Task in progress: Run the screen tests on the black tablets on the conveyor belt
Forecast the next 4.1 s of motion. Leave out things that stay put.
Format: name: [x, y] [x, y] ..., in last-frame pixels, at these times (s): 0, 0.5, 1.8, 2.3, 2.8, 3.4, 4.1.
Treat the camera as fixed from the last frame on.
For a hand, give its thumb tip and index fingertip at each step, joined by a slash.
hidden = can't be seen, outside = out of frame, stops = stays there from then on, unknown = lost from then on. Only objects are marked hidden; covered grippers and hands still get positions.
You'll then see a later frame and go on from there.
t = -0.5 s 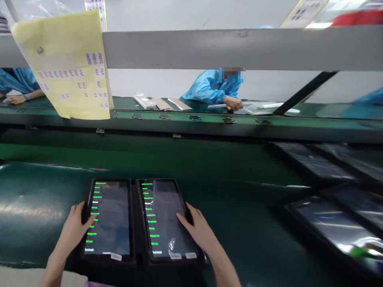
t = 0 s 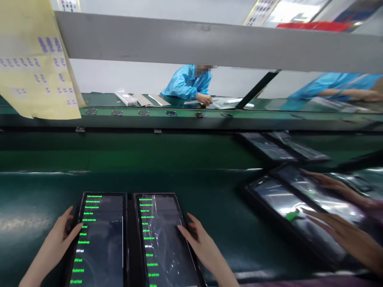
black tray holding two tablets: [132, 243] [134, 247] hidden hidden [172, 229] [163, 231] [163, 231]
right hand: [181, 229]/[186, 216] [178, 219]/[180, 213] unknown

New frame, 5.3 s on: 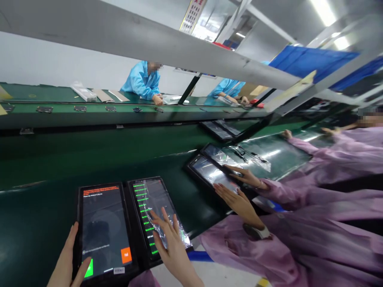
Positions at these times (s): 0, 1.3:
left hand: [84, 254]/[75, 227] [102, 251]/[84, 220]

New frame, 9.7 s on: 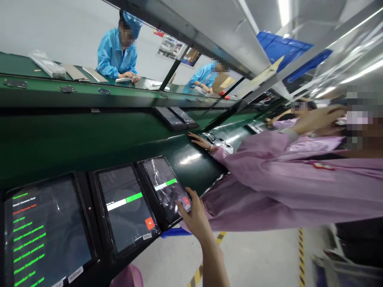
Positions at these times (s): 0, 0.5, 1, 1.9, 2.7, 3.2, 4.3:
black tray holding two tablets: [145, 199] [146, 190] [112, 137] [135, 124] stops
black tray holding two tablets: [24, 239] [24, 239] [48, 239] [88, 240] [86, 239] [94, 244] [78, 197]
right hand: [177, 203]/[184, 191] [147, 219]/[173, 202] [110, 161]/[120, 148] [121, 235]/[131, 198] [124, 232]/[126, 212] [113, 252]/[108, 256] outside/[70, 285]

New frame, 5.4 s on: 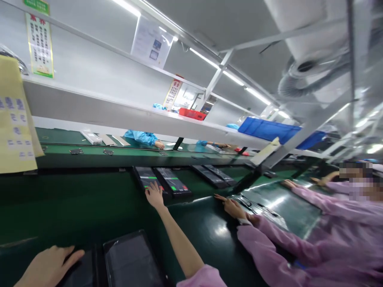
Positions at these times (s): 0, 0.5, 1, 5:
right hand: [145, 185]/[149, 182] [173, 183]/[177, 182] [146, 217]/[146, 224] [112, 244]/[119, 225]

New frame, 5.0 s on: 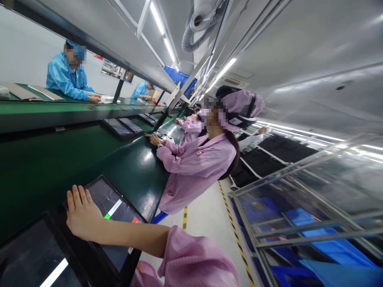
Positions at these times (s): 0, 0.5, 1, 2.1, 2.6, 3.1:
right hand: [66, 212]/[69, 191] [62, 207]/[67, 187] [75, 281]/[57, 282] [108, 272]/[113, 238] [104, 281]/[114, 242] [136, 221]/[138, 201]

